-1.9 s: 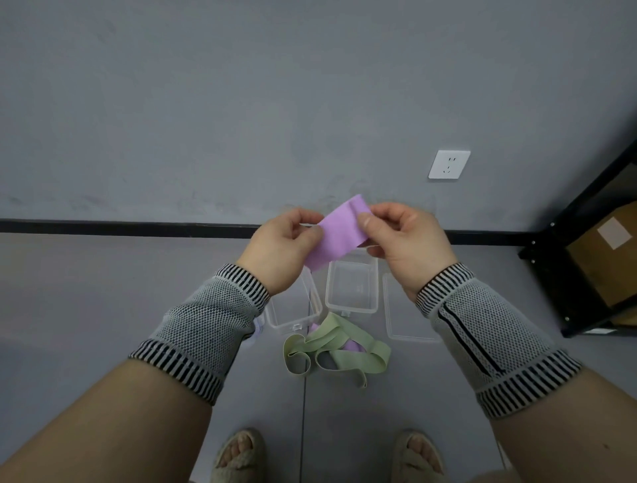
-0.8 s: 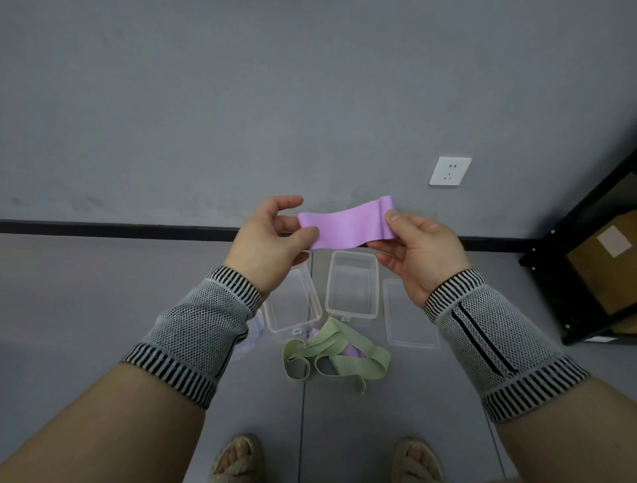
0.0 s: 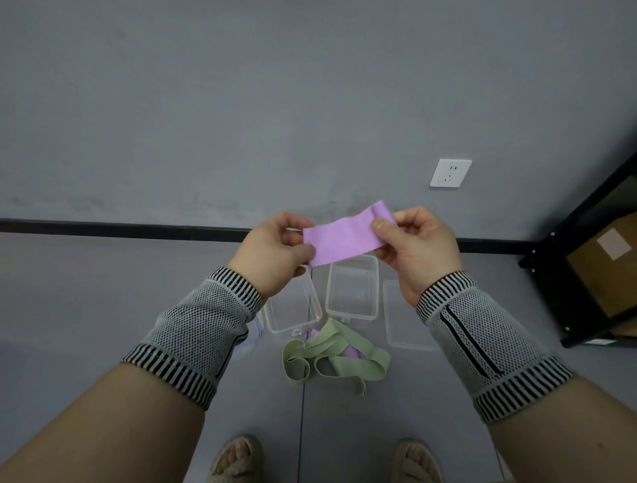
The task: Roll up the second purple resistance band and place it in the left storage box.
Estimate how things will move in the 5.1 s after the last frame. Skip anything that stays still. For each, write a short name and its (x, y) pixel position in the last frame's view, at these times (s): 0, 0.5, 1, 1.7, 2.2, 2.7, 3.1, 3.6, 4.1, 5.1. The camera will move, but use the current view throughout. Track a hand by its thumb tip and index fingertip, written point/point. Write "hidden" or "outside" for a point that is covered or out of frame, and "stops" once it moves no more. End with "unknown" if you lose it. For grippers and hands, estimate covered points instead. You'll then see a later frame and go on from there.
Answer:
purple resistance band: (348, 235) (341, 277) (345, 266) (342, 263) (329, 289) (328, 272) (327, 272) (324, 278) (329, 248) (339, 232)
left hand: (310, 252)/(315, 231) (330, 252)/(335, 243) (326, 234)/(329, 233) (329, 250)/(337, 240) (313, 264)/(319, 250) (314, 261)/(318, 251) (312, 255)/(316, 246) (314, 253)/(319, 247) (317, 262)/(314, 242) (304, 246)/(299, 220)
right hand: (373, 224)/(387, 224) (335, 264)/(341, 252) (351, 248)/(353, 222) (351, 251)/(355, 238) (338, 261)/(338, 254) (336, 255)/(337, 246) (335, 252)/(333, 246) (333, 262)/(338, 255) (356, 236)/(349, 236) (377, 221)/(370, 226)

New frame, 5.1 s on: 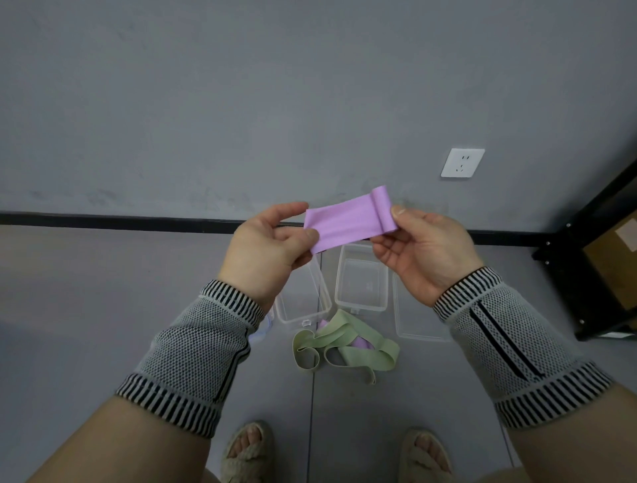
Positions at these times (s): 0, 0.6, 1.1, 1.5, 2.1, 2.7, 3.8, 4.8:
purple resistance band: (350, 219) (347, 229) (338, 247) (328, 251) (328, 273) (335, 244) (328, 241) (332, 245)
left hand: (315, 233)/(310, 207) (328, 239)/(323, 209) (331, 230)/(324, 216) (323, 228)/(328, 220) (336, 247)/(323, 222) (330, 251)/(325, 217) (320, 234)/(317, 213) (325, 239)/(322, 211)
right hand: (389, 208)/(381, 213) (369, 222)/(374, 222) (348, 237)/(356, 228) (333, 247)/(337, 233) (325, 296)/(327, 250) (331, 275)/(345, 228) (328, 270)/(335, 219) (336, 271)/(336, 222)

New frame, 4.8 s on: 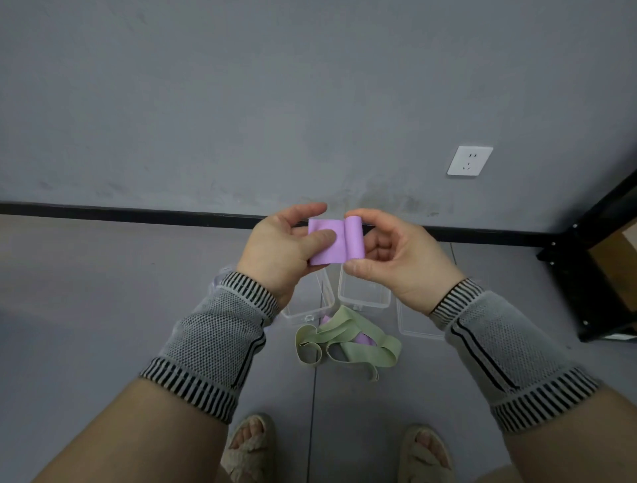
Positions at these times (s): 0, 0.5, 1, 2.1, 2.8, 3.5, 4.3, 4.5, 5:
purple resistance band: (339, 240) (338, 241) (339, 232) (342, 232) (345, 239) (347, 229) (345, 232) (343, 250) (325, 242)
left hand: (333, 234)/(331, 206) (343, 232)/(334, 209) (327, 228)/(323, 212) (327, 226)/(324, 212) (347, 241)/(332, 213) (331, 224)/(326, 215) (329, 233)/(328, 229) (329, 252)/(328, 247) (313, 245)/(311, 241)
right hand: (343, 265)/(345, 217) (336, 266)/(338, 202) (337, 256)/(348, 209) (337, 255)/(348, 208) (333, 259)/(339, 208) (361, 228)/(365, 225) (359, 229)/(362, 224) (356, 241)/(356, 241) (335, 240)/(335, 236)

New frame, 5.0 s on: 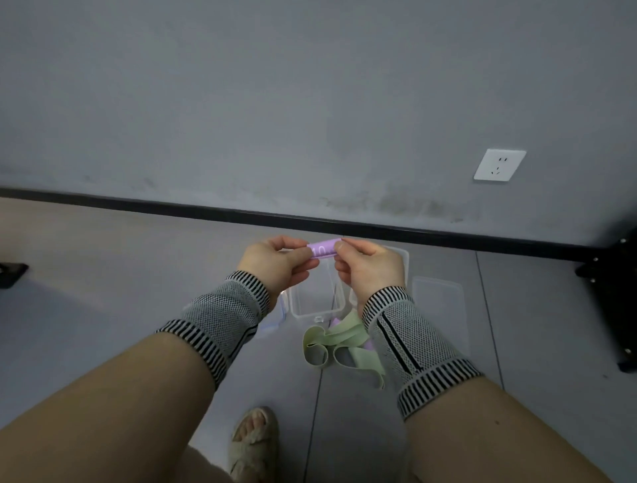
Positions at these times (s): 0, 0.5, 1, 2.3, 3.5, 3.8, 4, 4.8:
purple resistance band: (323, 248) (296, 241) (300, 260) (302, 269) stops
left hand: (311, 250)/(309, 246) (288, 241)/(288, 240) (292, 271)/(285, 251) (294, 281)/(288, 262) (294, 282)/(288, 262) (294, 281)/(288, 262) (294, 281)/(288, 262) (298, 286)/(291, 265)
right hand: (335, 246)/(335, 242) (306, 241)/(304, 239) (308, 257)/(307, 257) (304, 265)/(307, 266) (306, 267)/(311, 262) (306, 267)/(312, 262) (305, 267)/(312, 261) (308, 266)/(317, 255)

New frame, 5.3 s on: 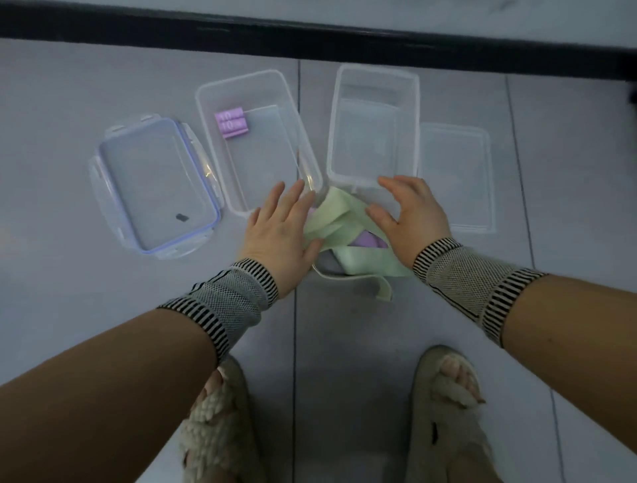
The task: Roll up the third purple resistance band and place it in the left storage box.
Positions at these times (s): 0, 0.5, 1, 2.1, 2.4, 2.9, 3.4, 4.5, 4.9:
purple resistance band: (367, 240) (367, 240) (365, 239) (380, 235) (367, 231) (379, 231) (407, 219) (371, 233) (353, 234)
green resistance band: (343, 239) (343, 239) (346, 244) (351, 271) (344, 269) (350, 269) (347, 267) (348, 274) (348, 274)
left hand: (321, 236)/(310, 189) (335, 267)/(332, 228) (317, 256)/(317, 240) (327, 271)/(331, 253) (331, 260)/(337, 235) (331, 251)/(336, 221) (301, 243)/(299, 214) (329, 228)/(319, 226) (316, 218)/(302, 219)
right hand: (369, 206)/(379, 179) (369, 233)/(378, 206) (373, 228)/(368, 228) (408, 230)/(413, 212) (359, 242)/(359, 217) (357, 242)/(360, 217) (439, 201)/(432, 207) (409, 221)/(411, 205) (389, 238)/(386, 216)

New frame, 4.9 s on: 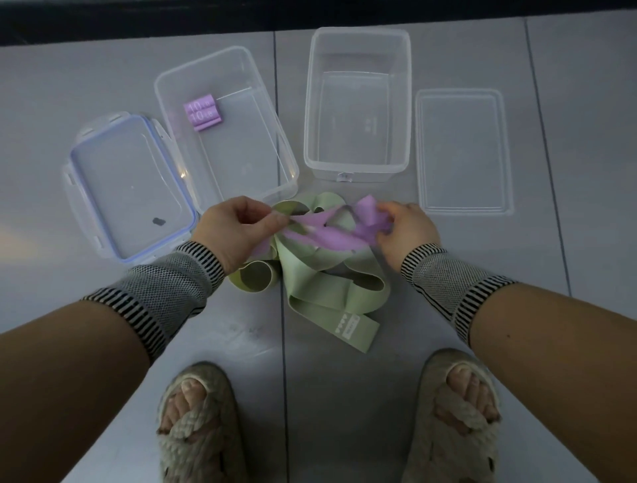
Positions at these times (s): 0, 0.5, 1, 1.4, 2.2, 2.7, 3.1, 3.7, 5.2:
purple resistance band: (333, 227) (314, 244) (300, 235) (307, 219) (306, 215) (311, 202) (309, 205) (293, 243) (327, 237)
left hand: (286, 213)/(274, 214) (253, 250)/(256, 223) (277, 260)/(253, 234) (267, 246)/(250, 236) (298, 203)/(301, 204) (286, 181)/(291, 183) (237, 153)/(241, 145) (220, 246)/(208, 232) (321, 225)/(314, 226)
right hand: (381, 228)/(378, 203) (372, 234)/(376, 207) (331, 237)/(329, 220) (289, 240)/(283, 221) (307, 206)/(307, 197) (308, 199)/(299, 197) (332, 207)/(324, 216) (348, 214)/(343, 201) (380, 215)/(381, 216)

